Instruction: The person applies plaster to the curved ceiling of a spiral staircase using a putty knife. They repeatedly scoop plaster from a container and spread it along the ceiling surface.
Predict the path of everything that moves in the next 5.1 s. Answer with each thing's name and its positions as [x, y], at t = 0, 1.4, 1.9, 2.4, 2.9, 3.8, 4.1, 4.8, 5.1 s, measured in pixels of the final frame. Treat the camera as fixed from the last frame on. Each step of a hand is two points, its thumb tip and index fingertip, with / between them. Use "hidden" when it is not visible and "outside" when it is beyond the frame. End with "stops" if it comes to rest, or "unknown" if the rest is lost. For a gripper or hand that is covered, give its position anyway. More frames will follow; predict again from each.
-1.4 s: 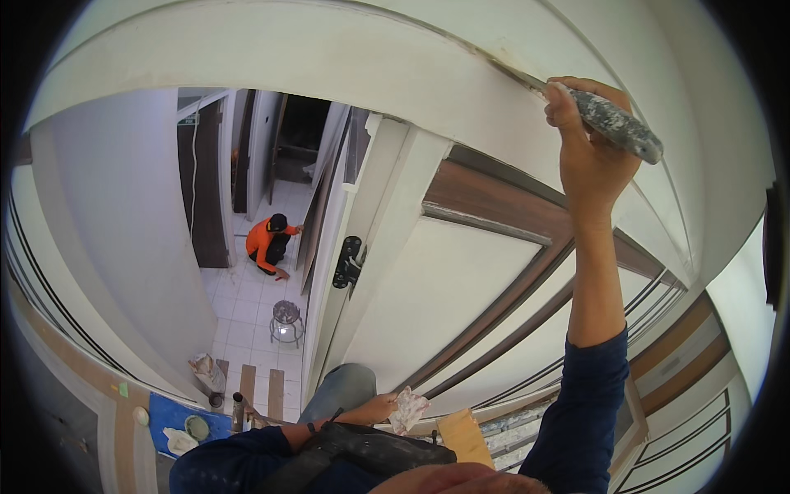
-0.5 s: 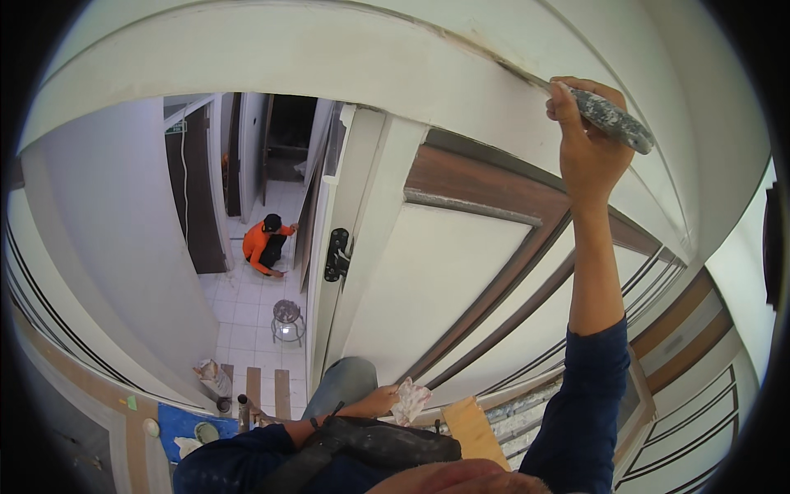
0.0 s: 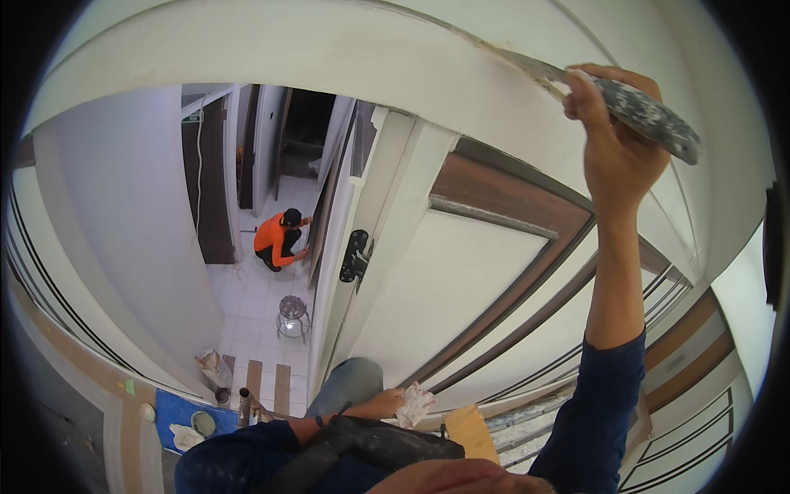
putty knife with plaster-speckled dark handle: [602, 95] [568, 86] [599, 111] [615, 125] [615, 159] [551, 53] [566, 75] [575, 82] [569, 85]
right hand: [574, 81]/[591, 74] [553, 76]/[563, 60] [592, 105]/[599, 94] [618, 123]/[620, 113] [607, 149]/[614, 143] [535, 46]/[542, 33] [555, 69]/[564, 57] [564, 72]/[574, 61] [561, 78]/[569, 68]

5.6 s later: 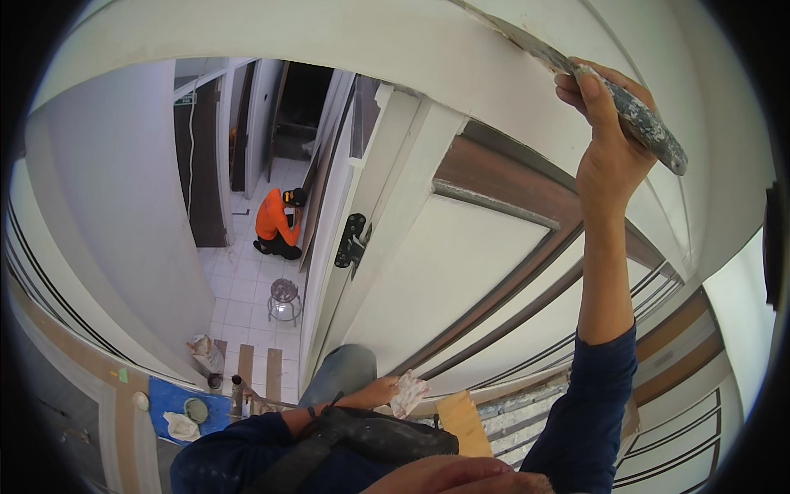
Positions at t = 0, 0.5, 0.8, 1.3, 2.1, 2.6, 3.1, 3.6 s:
putty knife with plaster-speckled dark handle: [592, 85] [627, 113] [631, 84] [600, 70] [638, 101] [661, 98] [628, 90] [643, 117]
right hand: [589, 77]/[595, 68] [626, 106]/[625, 98] [631, 74]/[629, 69] [587, 66]/[591, 41] [634, 90]/[633, 86] [649, 85]/[649, 83] [612, 82]/[619, 79] [635, 105]/[640, 102]

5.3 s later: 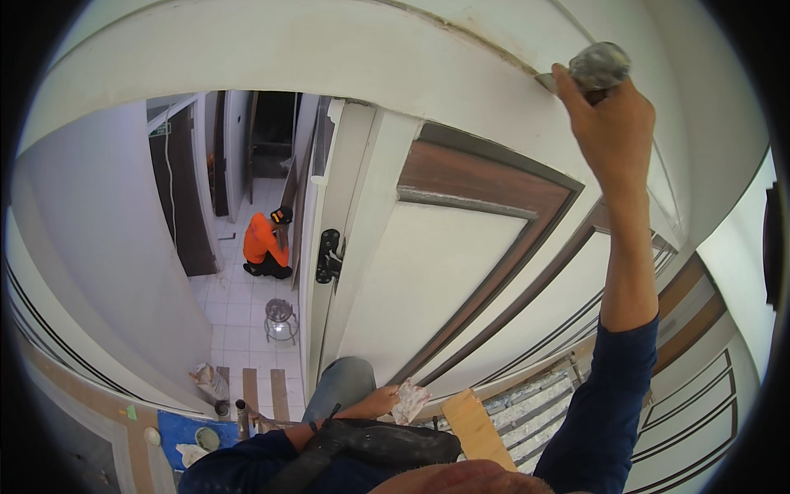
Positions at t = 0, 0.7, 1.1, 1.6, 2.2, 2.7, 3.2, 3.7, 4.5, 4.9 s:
putty knife with plaster-speckled dark handle: [585, 72] [666, 237] [496, 399] [481, 385] [588, 304] [610, 48] [585, 44] [587, 41] [568, 139] [611, 135]
wide red scraper covered in plaster: [409, 403] [406, 399] [427, 335] [442, 337] [408, 387] stops
left hand: [401, 398]/[408, 394] [395, 394]/[405, 390] [412, 345]/[420, 327] [421, 349]/[431, 333] [393, 387]/[399, 375] [393, 389]/[400, 380] [397, 388]/[406, 381] stops
right hand: [561, 70]/[582, 69] [670, 240]/[668, 229] [494, 399]/[504, 391] [477, 389]/[487, 382] [590, 307]/[596, 293] [630, 30]/[618, 39] [604, 14]/[598, 26] [598, 9]/[595, 24] [553, 129]/[577, 129] [589, 117]/[603, 118]

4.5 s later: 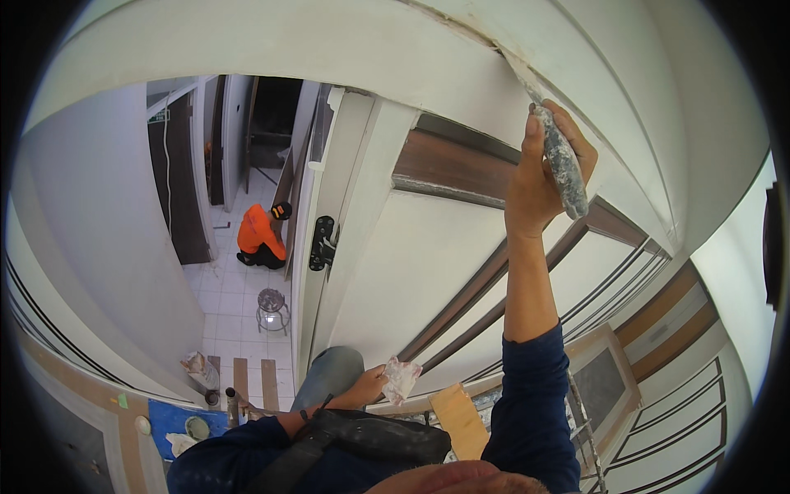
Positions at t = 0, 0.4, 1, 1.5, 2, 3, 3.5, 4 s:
putty knife with plaster-speckled dark handle: [547, 130] [589, 125] [565, 122] [592, 117] [611, 91] outside [566, 23] outside
right hand: [532, 120]/[556, 120] [567, 108]/[581, 109] [547, 110]/[567, 107] [568, 98]/[583, 98] [602, 80]/[604, 79] outside [552, 8]/[553, 12] outside

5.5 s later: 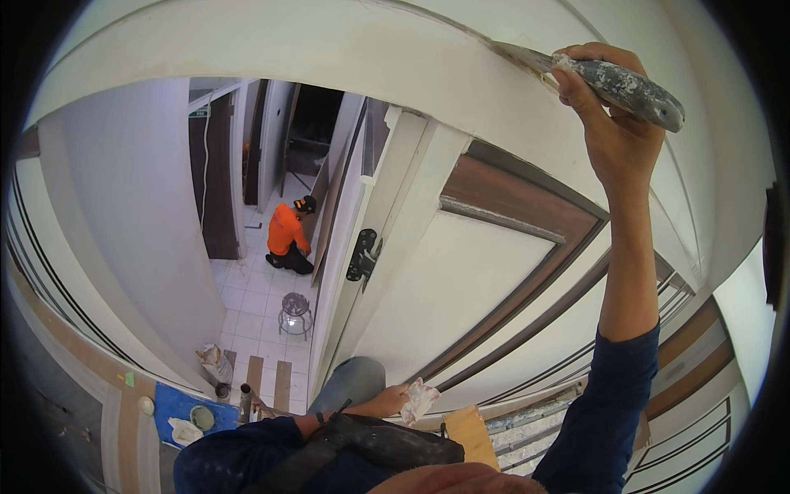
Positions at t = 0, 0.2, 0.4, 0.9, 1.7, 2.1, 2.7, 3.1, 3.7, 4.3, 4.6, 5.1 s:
putty knife with plaster-speckled dark handle: [588, 77] [600, 73] [626, 77] [635, 121] [634, 120] [645, 121] [619, 136] [642, 136] [636, 142] [627, 121] [633, 132] [616, 92]
right hand: [563, 76]/[573, 55] [571, 72]/[582, 53] [612, 69]/[619, 55] [618, 112]/[626, 100] [619, 114]/[621, 107] [634, 112]/[637, 106] [596, 120]/[605, 113] [628, 125]/[633, 118] [615, 132]/[620, 118] [607, 117]/[610, 100] [617, 126]/[619, 111] [588, 89]/[595, 74]

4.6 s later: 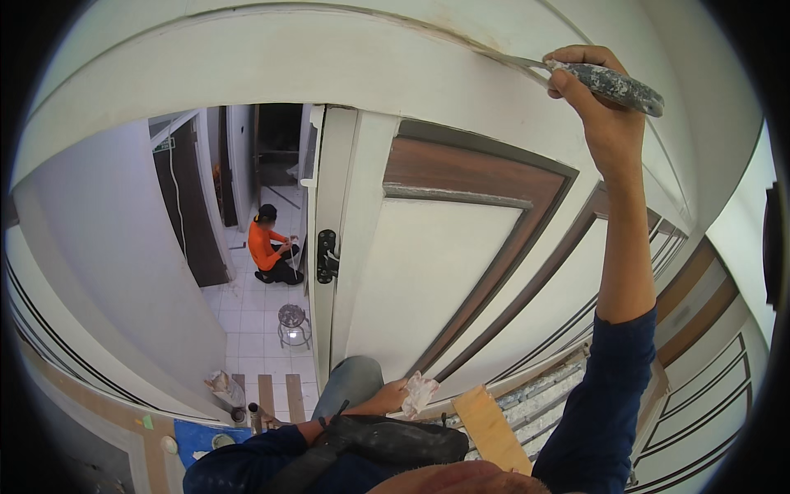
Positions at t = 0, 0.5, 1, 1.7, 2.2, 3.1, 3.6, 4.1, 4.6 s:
putty knife with plaster-speckled dark handle: [580, 78] [544, 35] [507, 101] [565, 225] [488, 365] [601, 270] [602, 62] [604, 66] [561, 142]
wide red scraper covered in plaster: [418, 393] [419, 391] [418, 392] [423, 367] [434, 299] [427, 381] [418, 391] stops
left hand: [417, 384]/[419, 384] [415, 384]/[420, 384] [417, 383]/[421, 383] [406, 364]/[413, 356] [410, 317]/[419, 299] [411, 377]/[418, 365] [406, 386]/[415, 378] stops
right hand: [561, 74]/[562, 59] [510, 39]/[517, 22] [481, 95]/[498, 75] [593, 239]/[589, 220] [481, 372]/[489, 360] [594, 273]/[606, 257] [601, 62]/[589, 52] [601, 65]/[599, 55] [551, 136]/[567, 122]

